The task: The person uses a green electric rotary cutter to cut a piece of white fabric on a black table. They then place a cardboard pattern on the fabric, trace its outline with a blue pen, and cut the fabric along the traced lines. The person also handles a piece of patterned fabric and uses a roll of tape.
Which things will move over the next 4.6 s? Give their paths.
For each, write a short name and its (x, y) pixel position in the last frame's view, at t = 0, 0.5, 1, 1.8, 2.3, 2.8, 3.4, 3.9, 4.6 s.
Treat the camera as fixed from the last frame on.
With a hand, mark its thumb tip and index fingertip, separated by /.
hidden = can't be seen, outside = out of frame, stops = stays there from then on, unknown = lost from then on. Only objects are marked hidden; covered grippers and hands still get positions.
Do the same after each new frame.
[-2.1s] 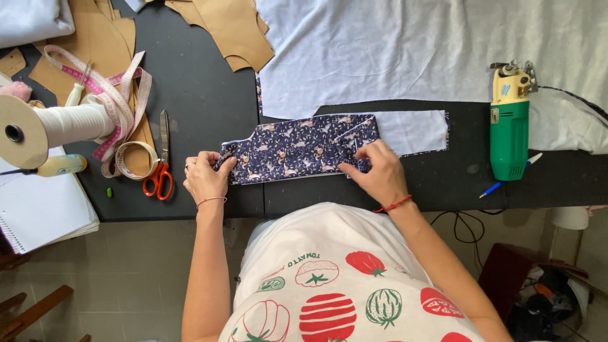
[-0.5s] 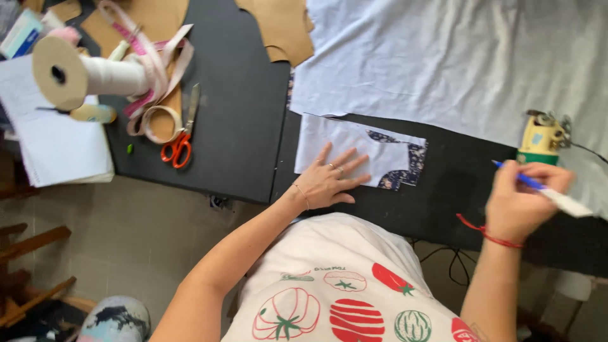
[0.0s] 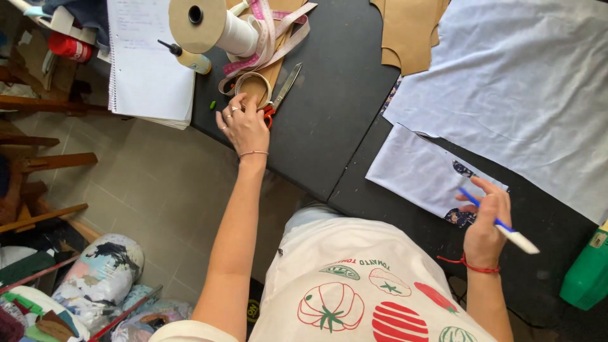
navy patterned fabric piece with white backing: (427, 176) (427, 176) (427, 176) (427, 176) (427, 176) (427, 176) (430, 176) (377, 98) outside
blue pen with white cap: (499, 223) (571, 245) (560, 240) (566, 238) (449, 237) (466, 245) (472, 199) (487, 194) (422, 196)
roll of tape: (252, 89) (410, 186) (425, 215) (427, 214) (413, 178) (376, 140) (346, 110) stops
left hand: (261, 114)/(256, 101) (404, 191)/(401, 193) (420, 218)/(411, 218) (422, 219)/(415, 220) (419, 188)/(415, 190) (373, 125)/(378, 124) (387, 146)/(382, 129) (375, 70)/(381, 65) (368, 64)/(367, 44)
right hand: (494, 195)/(476, 182) (460, 194)/(472, 217) (452, 187)/(449, 215) (455, 187)/(455, 219) (436, 183)/(433, 183) (449, 191)/(449, 195) (464, 192)/(480, 196) (468, 173)/(477, 181) (427, 206)/(435, 197)

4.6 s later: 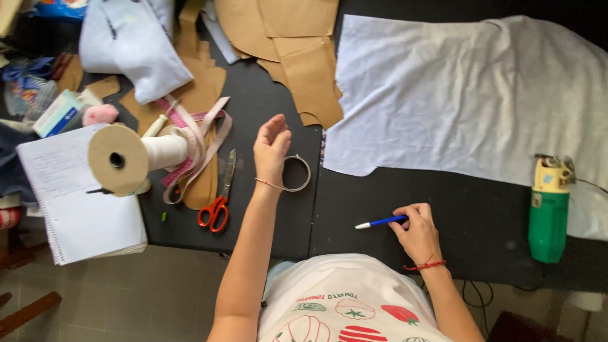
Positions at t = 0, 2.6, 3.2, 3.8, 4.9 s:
blue pen with white cap: (384, 221) (396, 216) stops
large white fabric sheet: (470, 100) (574, 100) (541, 132) (542, 112) (486, 91)
left hand: (289, 133)/(281, 116) (406, 133)/(397, 110) (366, 191)/(357, 194) (368, 147)/(348, 133) (463, 129)/(470, 100)
right hand: (393, 225)/(396, 214) outside outside outside (487, 124)/(485, 107)

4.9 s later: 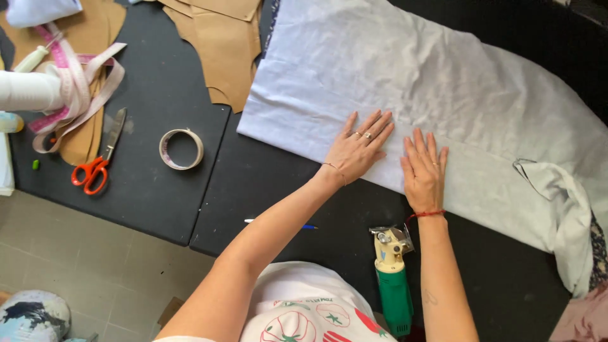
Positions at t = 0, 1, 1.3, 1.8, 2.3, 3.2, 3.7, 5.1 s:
blue pen with white cap: (302, 226) (302, 226) (302, 226) (271, 220) (340, 176) (461, 199) (478, 204) (539, 271)
large white fabric sheet: (418, 119) (428, 117) (414, 109) (414, 109) (414, 109) (414, 109) (414, 109) (436, 160)
long brown cardboard pattern: (226, 48) (226, 48) (226, 48) (222, 45) (167, 28) (350, 146) (371, 153) (393, 60)
squarish brown cardboard pattern: (226, 8) (226, 8) (226, 8) (226, 8) outside (208, 58) (222, 55) outside
left hand: (385, 153)/(395, 125) (309, 130)/(296, 97) (285, 142)/(274, 113) (240, 87)/(197, 57) (168, 57)/(174, 63) (236, 95)/(237, 89) (264, 110)/(259, 99) (245, 181)/(237, 169)
right hand: (405, 156)/(407, 136) (477, 191)/(501, 176) (398, 179)/(400, 174) (276, 228)/(282, 223) (321, 164)/(307, 160) (442, 193)/(450, 186) (464, 192)/(473, 189) (518, 268)/(526, 256)

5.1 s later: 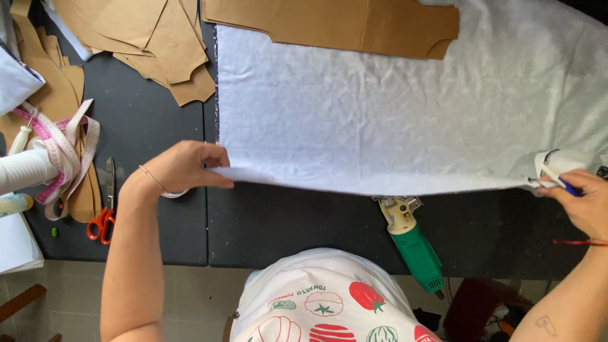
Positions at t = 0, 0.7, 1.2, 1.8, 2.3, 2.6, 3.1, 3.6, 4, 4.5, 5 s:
blue pen with white cap: (564, 184) (542, 102) (468, 61) (455, 62) (472, 160) (479, 151) (487, 140) (489, 146) (485, 141) (497, 132) (496, 135)
large white fabric sheet: (409, 105) (406, 87) (394, 80) stops
long brown cardboard pattern: (337, 23) (337, 23) (335, 19) (328, 24) (347, 129) (350, 131) (349, 129) (346, 130) (344, 130) (353, 129) (353, 129)
left hand: (229, 185)/(217, 177) (236, 95)/(232, 85) (356, 138)/(353, 104) (232, 120)/(236, 107) (258, 121)/(250, 116) (238, 127)/(225, 115) (238, 126)/(228, 120) (239, 123)/(228, 118) (234, 123)/(226, 120) (241, 122)/(233, 122) (242, 123)/(233, 123)
right hand: (541, 188)/(545, 173) (523, 106)/(528, 98) (452, 49)/(458, 55) (430, 54)/(445, 61) (450, 151)/(473, 161) (458, 139)/(474, 138) (462, 133)/(473, 131) (463, 138)/(473, 137) (459, 135)/(468, 134) (467, 131)/(474, 131) (468, 131)/(476, 131)

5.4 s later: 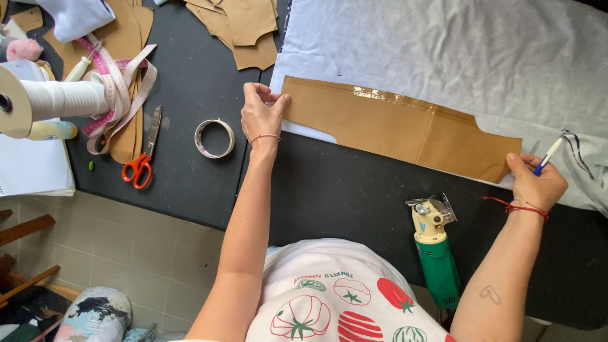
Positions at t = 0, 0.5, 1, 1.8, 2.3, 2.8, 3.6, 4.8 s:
blue pen with white cap: (541, 165) (537, 164) (535, 168) (532, 171) (533, 170) (545, 159) (295, 51) (519, 128)
long brown cardboard pattern: (399, 125) (395, 123) (396, 124) (396, 126) (395, 125) (385, 122) (391, 125) (391, 125)
left hand: (287, 97)/(267, 94) (284, 95)/(271, 94) (283, 98)/(269, 89) (283, 101)/(277, 98) (291, 104)/(306, 98) (354, 128)/(334, 92) (353, 131)/(334, 101) (375, 129)/(389, 111)
right hand: (511, 154)/(520, 158) (508, 154)/(516, 157) (509, 152)/(517, 157) (508, 154)/(515, 161) (508, 154)/(515, 158) (527, 154)/(530, 148) (281, 62)/(282, 61) (502, 118)/(505, 118)

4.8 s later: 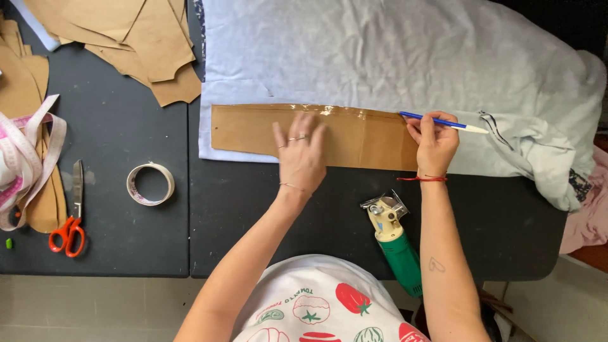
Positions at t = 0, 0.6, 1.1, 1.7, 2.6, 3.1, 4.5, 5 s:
blue pen with white cap: (443, 123) (445, 138) (488, 154) (472, 190) (258, 156) (302, 168) (466, 172) (583, 151)
long brown cardboard pattern: (328, 136) (328, 136) (328, 136) (328, 136) (328, 136) (328, 136) (335, 136) (477, 68)
left hand: (316, 144)/(325, 125) (388, 151)/(407, 139) (409, 156)/(419, 154) (421, 154)/(433, 154) (213, 133)/(230, 133) (219, 135)/(232, 133) (240, 133)/(214, 124) (200, 135)/(193, 136)
right hand: (426, 115)/(429, 114) (432, 129)/(432, 129) (475, 143)/(477, 143) (468, 177)/(470, 177) (242, 158)/(234, 154) (289, 165)/(282, 162) (440, 161)/(464, 162) (563, 134)/(579, 145)

